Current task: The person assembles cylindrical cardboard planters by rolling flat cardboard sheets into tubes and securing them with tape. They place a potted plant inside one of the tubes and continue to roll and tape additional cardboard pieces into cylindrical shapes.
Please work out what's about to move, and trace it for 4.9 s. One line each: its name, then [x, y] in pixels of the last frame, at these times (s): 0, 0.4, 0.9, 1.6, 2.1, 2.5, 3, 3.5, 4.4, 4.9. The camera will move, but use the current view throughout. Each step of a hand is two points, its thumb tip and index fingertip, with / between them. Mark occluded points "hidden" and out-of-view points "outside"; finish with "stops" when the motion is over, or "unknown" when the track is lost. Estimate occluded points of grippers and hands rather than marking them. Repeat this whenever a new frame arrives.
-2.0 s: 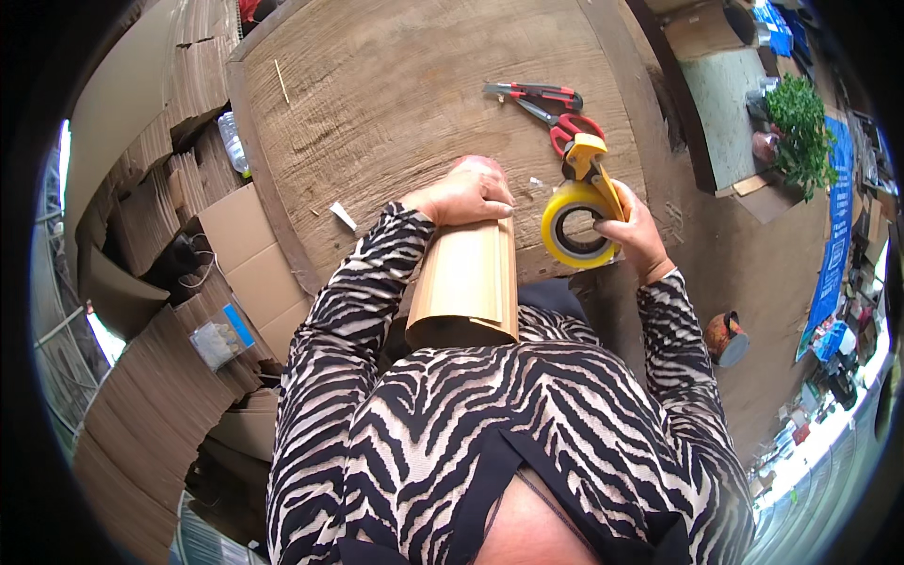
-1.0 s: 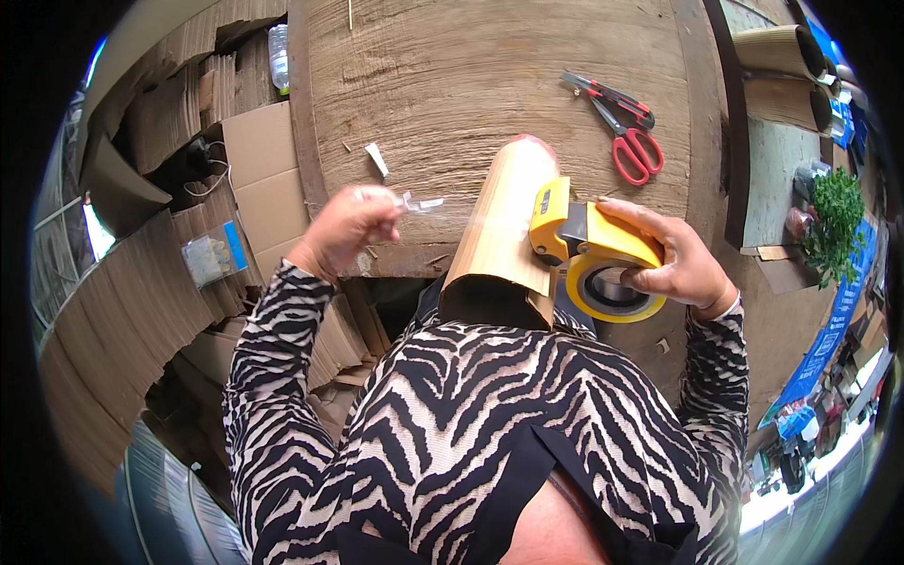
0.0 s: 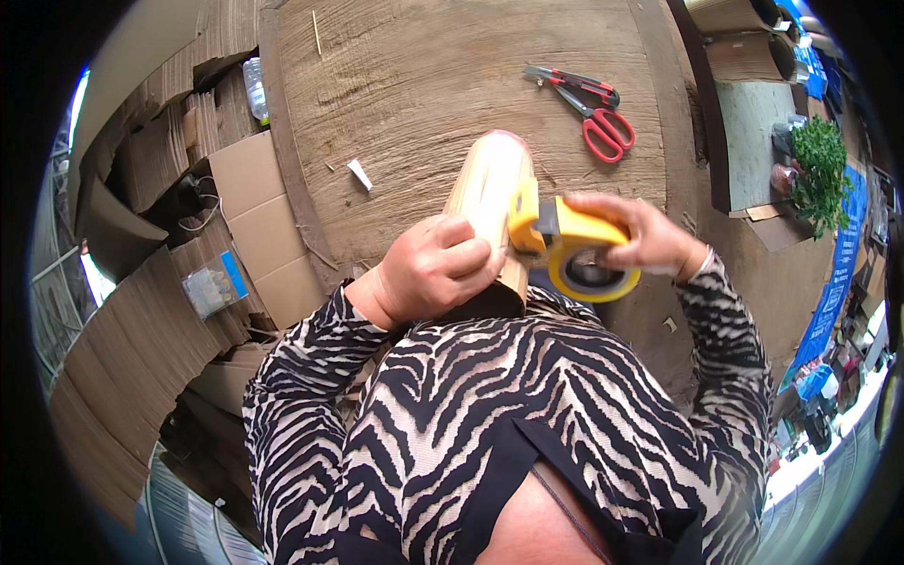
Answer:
cardboard tube with potted plant: [490, 219] [493, 219] [503, 223] [495, 211] [503, 199] [501, 195] [482, 214] [443, 230] [442, 213] [424, 166]
yellow tape dispenser: [576, 243] [582, 266] [609, 250] [628, 195] [606, 255] [594, 259] [572, 258] [527, 219] [583, 180] [604, 149]
left hand: [471, 274]/[497, 258] [460, 243]/[475, 217] [468, 245]/[489, 222] [465, 247]/[480, 222] [475, 254]/[498, 223] [494, 257]/[519, 232] [450, 251]/[473, 227] [398, 273]/[422, 234] [378, 255]/[398, 215] [364, 158]/[363, 137]
right hand: [604, 259]/[567, 201] [607, 291]/[582, 234] [634, 277]/[611, 214] [669, 223]/[624, 148] [629, 280]/[598, 218] [614, 284]/[582, 225] [595, 281]/[565, 223] [553, 219]/[500, 176] [595, 198]/[581, 143] [613, 161]/[628, 123]

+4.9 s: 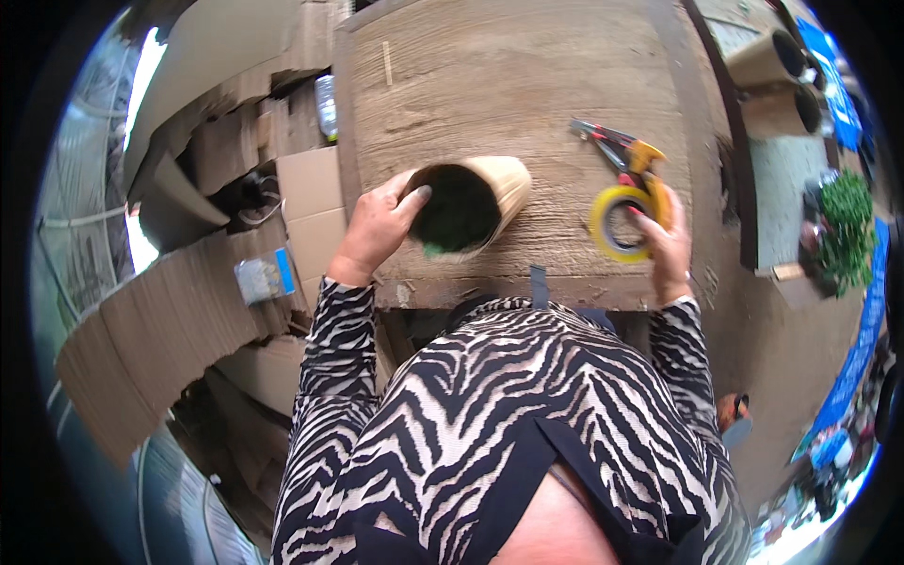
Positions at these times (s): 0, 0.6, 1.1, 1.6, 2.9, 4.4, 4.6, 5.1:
cardboard tube with potted plant: [473, 205] [465, 178] [485, 169] [485, 173] [448, 264] [516, 253] stops
yellow tape dispenser: [630, 205] [681, 249] [680, 266] stops
wide curved cardboard sheet: [172, 202] [172, 202] [172, 202] [172, 202] [172, 202] [165, 219] [168, 201] [171, 197]
left hand: [423, 191]/[424, 173] [414, 198]/[416, 190] [457, 216]/[448, 194] [460, 221]/[448, 198] [378, 292]/[387, 285] [201, 169]/[186, 176] [216, 161]/[199, 168] [216, 162]/[200, 164]
right hand: [640, 216]/[657, 181] [668, 264]/[689, 234] [523, 223]/[487, 228] [518, 226]/[511, 226] [493, 201]/[500, 179] [566, 273]/[569, 247] [565, 271]/[570, 247] [563, 278]/[567, 249]

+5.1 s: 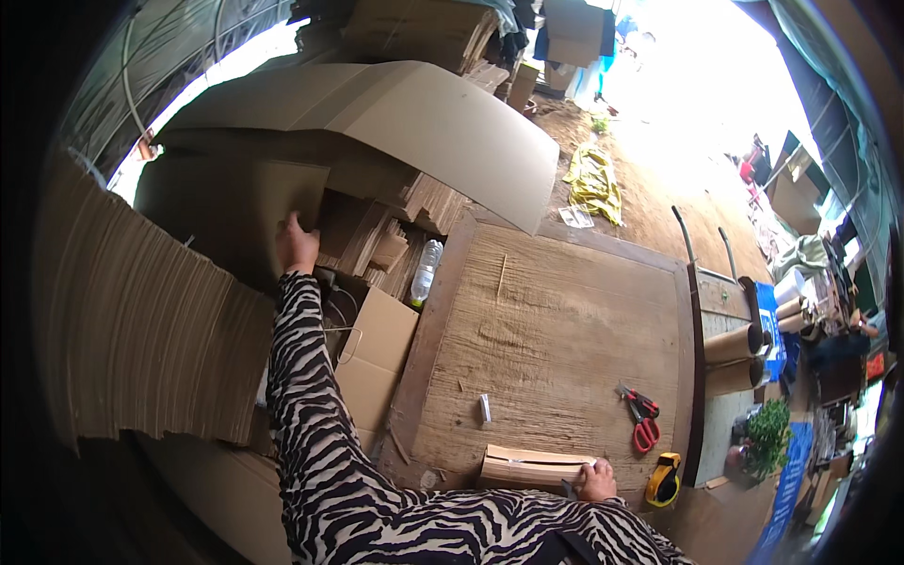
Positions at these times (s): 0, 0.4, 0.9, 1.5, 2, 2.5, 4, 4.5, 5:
cardboard tube with potted plant: [538, 468] [537, 466] [533, 465] [538, 452] [521, 447] [514, 484] hidden hidden hidden
long cardboard sheet: [226, 501] [226, 501] [226, 501] [226, 501] [220, 503] [194, 487] [176, 529] [172, 513] [160, 504]
wide curved cardboard sheet: [247, 205] [244, 213] [278, 231] [288, 239] stops
left hand: [313, 229]/[297, 212] [318, 241]/[300, 222] [354, 253]/[351, 239] [387, 396]/[374, 382] [309, 540]/[294, 535] [271, 524]/[267, 521] outside [265, 547]/[245, 547] [261, 544]/[236, 536]
right hand: [575, 490]/[583, 470] [575, 487]/[584, 468] [579, 478]/[589, 464] [592, 461]/[592, 448] [571, 444]/[572, 424] [521, 465]/[513, 450] [274, 525]/[261, 528] [280, 527]/[264, 511] [252, 530]/[229, 516]

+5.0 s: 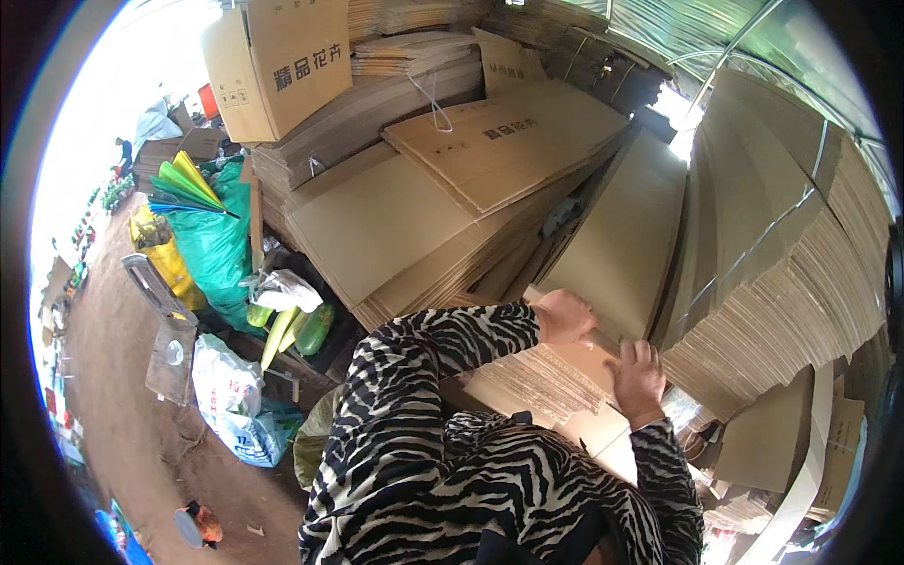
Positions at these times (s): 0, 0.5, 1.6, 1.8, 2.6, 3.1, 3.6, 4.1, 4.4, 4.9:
long cardboard sheet: [621, 240] [624, 242] [621, 218] [632, 225] [632, 227] [646, 250] [644, 263] [647, 239] [643, 259] [645, 246]
left hand: [576, 355]/[580, 322] [593, 320]/[592, 292] [575, 309]/[568, 282] [575, 309]/[575, 279] [570, 315]/[563, 286] [546, 320]/[547, 291] [543, 322]/[546, 299] [555, 318]/[561, 301] [555, 343]/[564, 321] [575, 315]/[568, 306]
right hand: [603, 362]/[623, 345] [613, 344]/[635, 341] [605, 321]/[631, 311] [594, 333]/[615, 328] [586, 328]/[613, 318] [561, 334]/[577, 324] [571, 336]/[581, 330] [598, 336]/[605, 327] [577, 367]/[595, 351] [599, 317]/[608, 316]

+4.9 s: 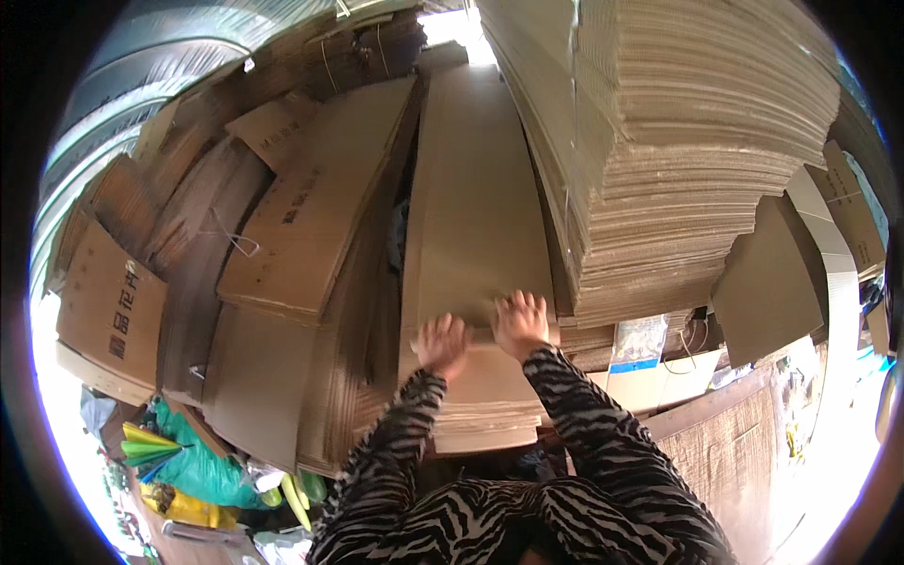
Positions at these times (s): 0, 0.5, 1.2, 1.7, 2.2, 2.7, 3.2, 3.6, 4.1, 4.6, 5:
long cardboard sheet: [477, 212] [478, 195] [468, 227] [469, 211] [458, 200] [467, 234] [448, 246] [459, 248] [460, 230] [462, 245] [462, 215]
left hand: [468, 331]/[457, 325] [478, 289]/[468, 287] [487, 368]/[472, 340] [472, 309]/[462, 306] [496, 287]/[485, 274] [511, 363]/[496, 339] [471, 348]/[461, 332] [474, 339]/[468, 335] [449, 293]/[442, 301] [455, 320]/[443, 323] [452, 277]/[442, 285]
right hand: [492, 314]/[502, 303] [502, 261]/[512, 262] [499, 362]/[502, 333] [489, 263]/[504, 262] [497, 247]/[511, 246] [519, 372]/[514, 328] [511, 375]/[506, 339] [492, 352]/[502, 319] [475, 328]/[482, 292] [480, 335]/[495, 307] [475, 309]/[483, 277]

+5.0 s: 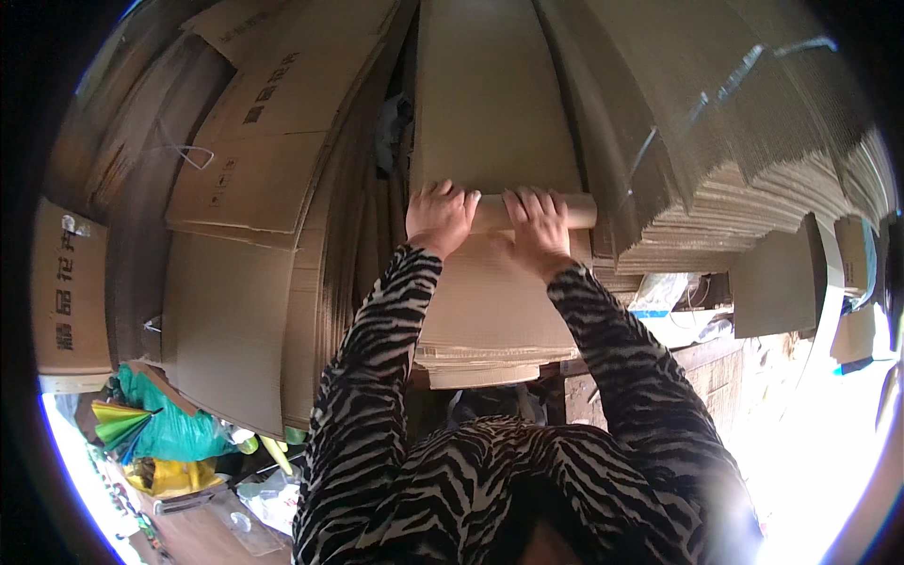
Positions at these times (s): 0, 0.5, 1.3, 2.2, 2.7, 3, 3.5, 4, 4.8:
long cardboard sheet: [494, 120] [484, 159] [497, 117] [479, 160] [485, 178] [490, 218] [480, 200] [476, 163] [481, 302]
left hand: [475, 193]/[458, 200] [479, 295]/[453, 252] [464, 149]/[447, 152] [470, 219]/[450, 200] [495, 253]/[457, 210] [488, 295]/[462, 254] [466, 188]/[449, 183] [463, 119]/[453, 132] [414, 274]/[419, 263]
right hand: [496, 234]/[511, 197] [497, 288]/[505, 241] [484, 212]/[496, 169] [481, 221]/[493, 192] [495, 255]/[505, 214] [501, 295]/[521, 252] [493, 189]/[506, 180] [484, 186]/[491, 136] [505, 331]/[515, 281]

